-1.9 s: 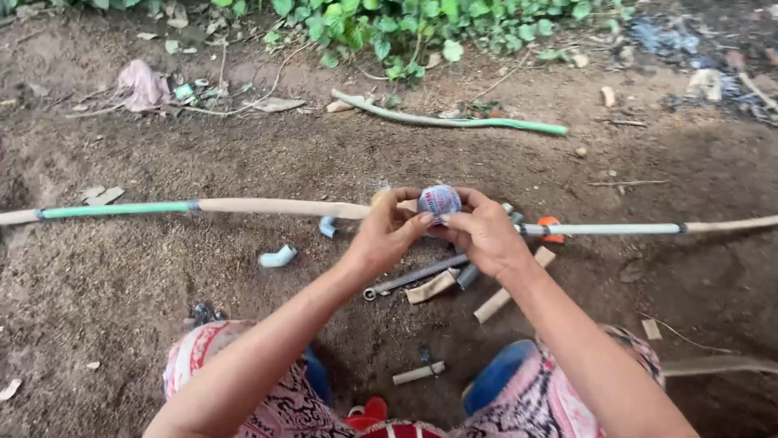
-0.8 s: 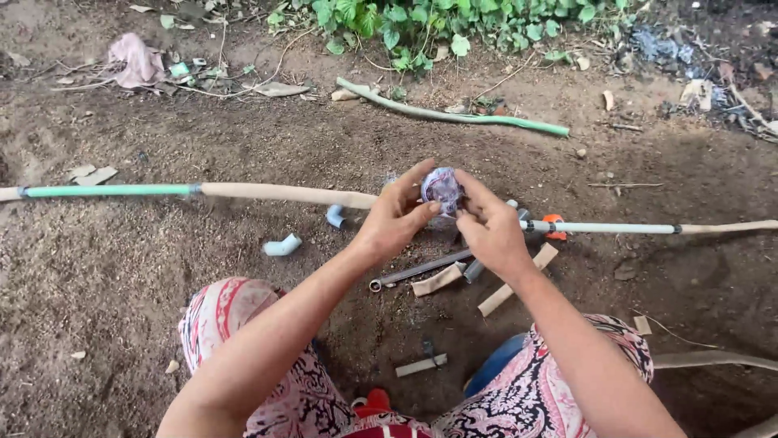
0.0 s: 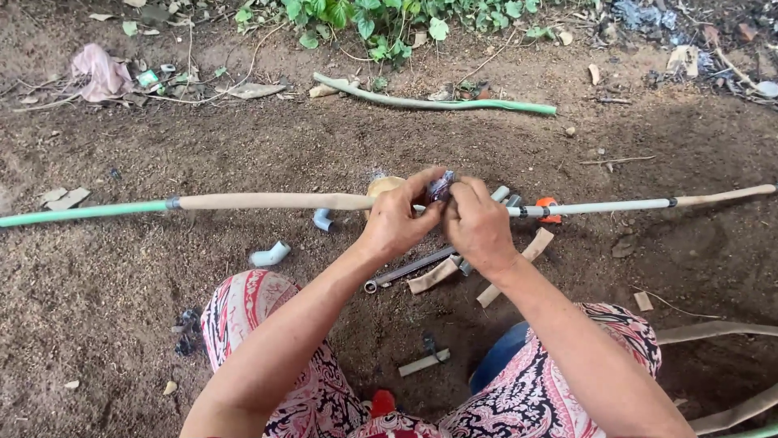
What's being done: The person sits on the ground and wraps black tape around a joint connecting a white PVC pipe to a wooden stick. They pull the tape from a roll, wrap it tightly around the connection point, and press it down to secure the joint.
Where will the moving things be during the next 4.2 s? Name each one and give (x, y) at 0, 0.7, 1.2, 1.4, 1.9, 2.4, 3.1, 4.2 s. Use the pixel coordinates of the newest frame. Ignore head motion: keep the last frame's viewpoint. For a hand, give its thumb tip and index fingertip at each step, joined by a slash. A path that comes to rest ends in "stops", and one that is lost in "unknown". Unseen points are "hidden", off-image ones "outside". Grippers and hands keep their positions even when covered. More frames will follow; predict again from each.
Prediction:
black tape roll: (439, 187) (422, 202) (424, 199) (425, 200) (425, 197) (425, 205) (426, 184) (431, 179)
clear printed plastic wrapper: (440, 186) (424, 201) (428, 192) (427, 194) (428, 196) (426, 204) (426, 183) (442, 185)
left hand: (436, 207)/(439, 166) (414, 179)/(437, 171) (423, 183)/(442, 175) (423, 179)/(442, 175) (416, 165)/(445, 171) (428, 186)/(444, 184) (443, 169)/(444, 168) (434, 168)/(428, 149)
right hand: (450, 196)/(447, 188) (453, 209)/(445, 207) (423, 222)/(416, 203) (416, 226)/(410, 202) (422, 228)/(433, 227) (414, 228)/(416, 219) (416, 206)/(428, 204) (450, 177)/(471, 162)

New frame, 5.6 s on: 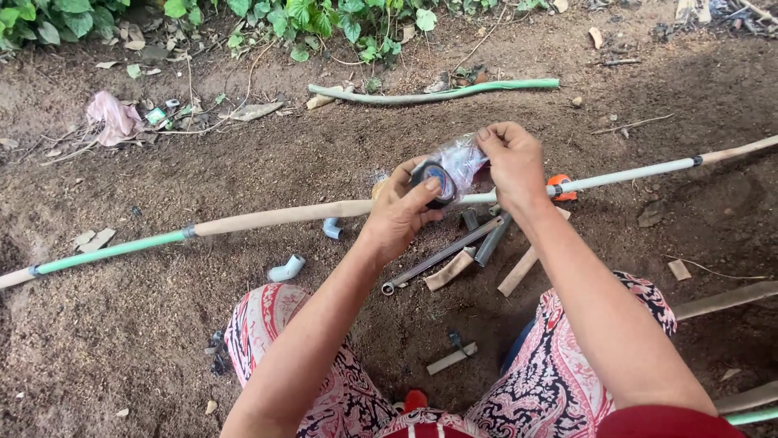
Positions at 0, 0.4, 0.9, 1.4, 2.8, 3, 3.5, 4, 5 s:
black tape roll: (432, 184) (415, 176) (433, 185) (400, 178) (462, 224) (448, 209) (404, 221) (421, 242) (430, 252)
clear printed plastic wrapper: (459, 162) (439, 147) (454, 149) (493, 128) (489, 172) (465, 177) (483, 143) (457, 167) (427, 203)
left hand: (438, 179)/(430, 160) (412, 166)/(409, 157) (426, 190)/(430, 157) (398, 182)/(399, 150) (467, 215)/(475, 197) (452, 199)/(458, 183) (401, 216)/(398, 215) (415, 242)/(405, 230) (430, 203)/(430, 209)
right hand: (480, 127)/(481, 132) (427, 203)/(447, 119) (456, 154)/(458, 151) (507, 129)/(521, 91) (494, 139)/(490, 126) (471, 178)/(459, 167) (487, 141)/(483, 146) (465, 170)/(463, 172) (445, 222)/(428, 180)

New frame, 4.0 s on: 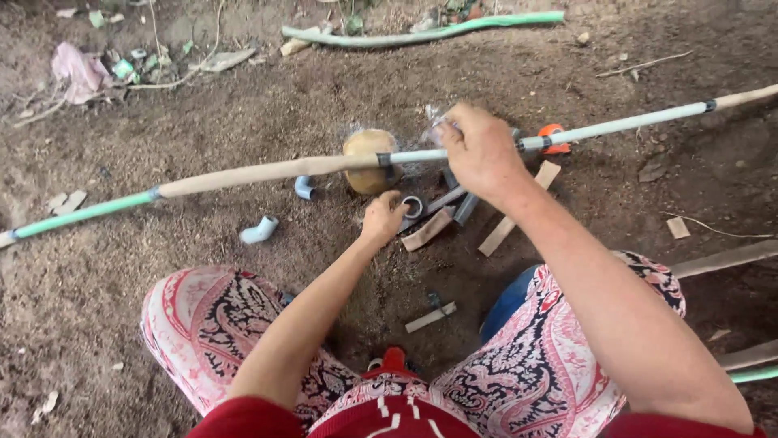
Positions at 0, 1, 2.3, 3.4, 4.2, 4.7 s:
clear printed plastic wrapper: (435, 125) (400, 167) (393, 159) (394, 166) (407, 186) hidden
left hand: (407, 207)/(397, 194) (405, 168)/(406, 174) (388, 171)/(396, 169) (400, 176)/(397, 171) (421, 190)/(417, 189) (408, 187)/(402, 182)
right hand: (443, 128)/(443, 131) (417, 188)/(398, 142) (396, 174)/(391, 141) (412, 189)/(397, 151) (417, 195)/(417, 186) (403, 193)/(386, 162)

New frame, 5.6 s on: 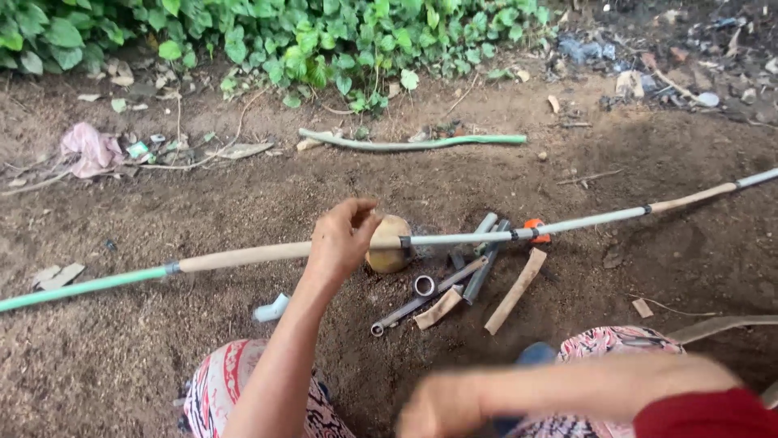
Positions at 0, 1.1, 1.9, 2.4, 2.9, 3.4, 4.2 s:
long joined white, tan and green pipe: (405, 242) (405, 242) (405, 242) (405, 242) (408, 238) (399, 244) (384, 244)
left hand: (378, 218)/(373, 203) outside (250, 434)/(243, 413) (268, 302)/(266, 288) (381, 251)/(382, 232) (391, 260)/(390, 245) (374, 257)/(375, 241)
right hand: (421, 393)/(416, 389) (663, 155)/(662, 150) (513, 198)/(507, 186) (597, 244)/(598, 228) (421, 274)/(424, 270) (401, 265)/(401, 273) (384, 261)/(385, 268)

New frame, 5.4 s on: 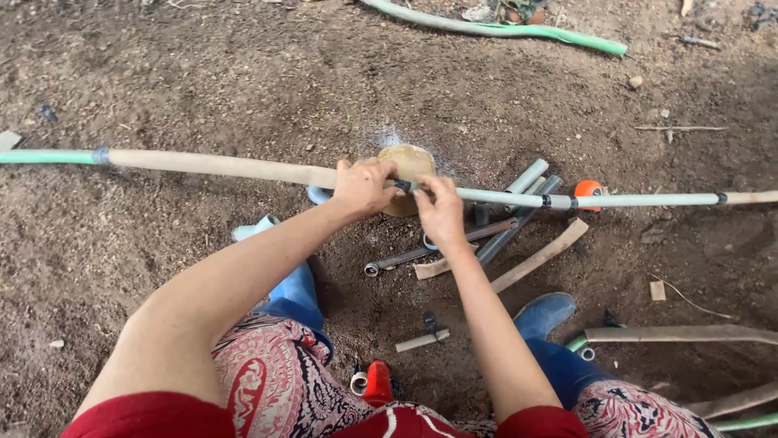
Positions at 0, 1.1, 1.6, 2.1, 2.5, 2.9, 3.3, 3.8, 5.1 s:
long joined white, tan and green pipe: (405, 186) (411, 178) (395, 176) (389, 187) (353, 200) (388, 212) (374, 223) (361, 231) (380, 185)
left hand: (394, 189)/(392, 179) (388, 183)/(379, 171) (372, 173)/(360, 170) (354, 182)/(352, 180) (353, 197)/(339, 191) (158, 237)/(167, 245) (134, 196)/(155, 188) (83, 200)/(78, 190) (214, 246)/(208, 234)
right hand: (415, 192)/(415, 178) (397, 183)/(397, 167) (422, 176)/(430, 155) (393, 177)/(383, 174) (372, 206)/(361, 181) (387, 219)/(384, 196) (394, 215)/(386, 192) (385, 224)/(377, 201) (481, 203)/(488, 193)

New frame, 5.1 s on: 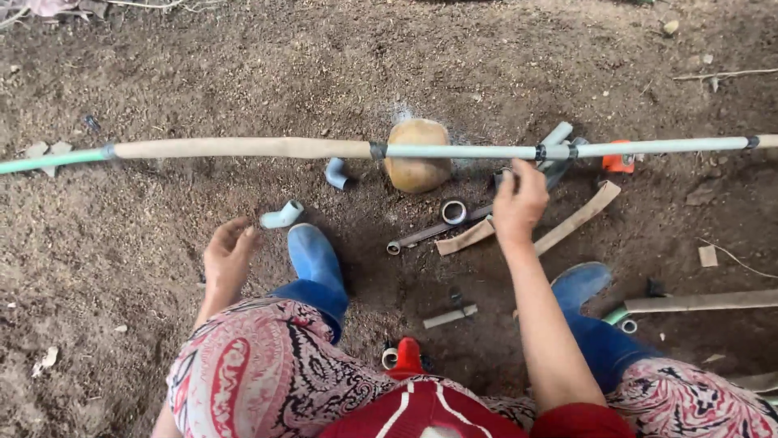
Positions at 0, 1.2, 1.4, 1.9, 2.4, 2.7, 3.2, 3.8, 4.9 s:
black tape roll: (453, 213) (482, 154) (481, 163) (430, 186) (440, 191) (433, 195) stops
left hand: (250, 230)/(245, 221) (437, 193)/(435, 162) (452, 198)/(448, 166) (434, 177)/(436, 153) (433, 199)/(444, 174) (427, 184)/(446, 160) (428, 188)/(448, 161) (430, 184)/(455, 159) (426, 188)/(450, 164)
right hand: (507, 171)/(512, 158) (481, 183)/(486, 169) (488, 191)/(487, 179) (451, 227)/(448, 197) (451, 233)/(444, 211) (454, 234)/(446, 208) (442, 237)/(439, 212) (454, 234)/(448, 204) (464, 228)/(450, 210)

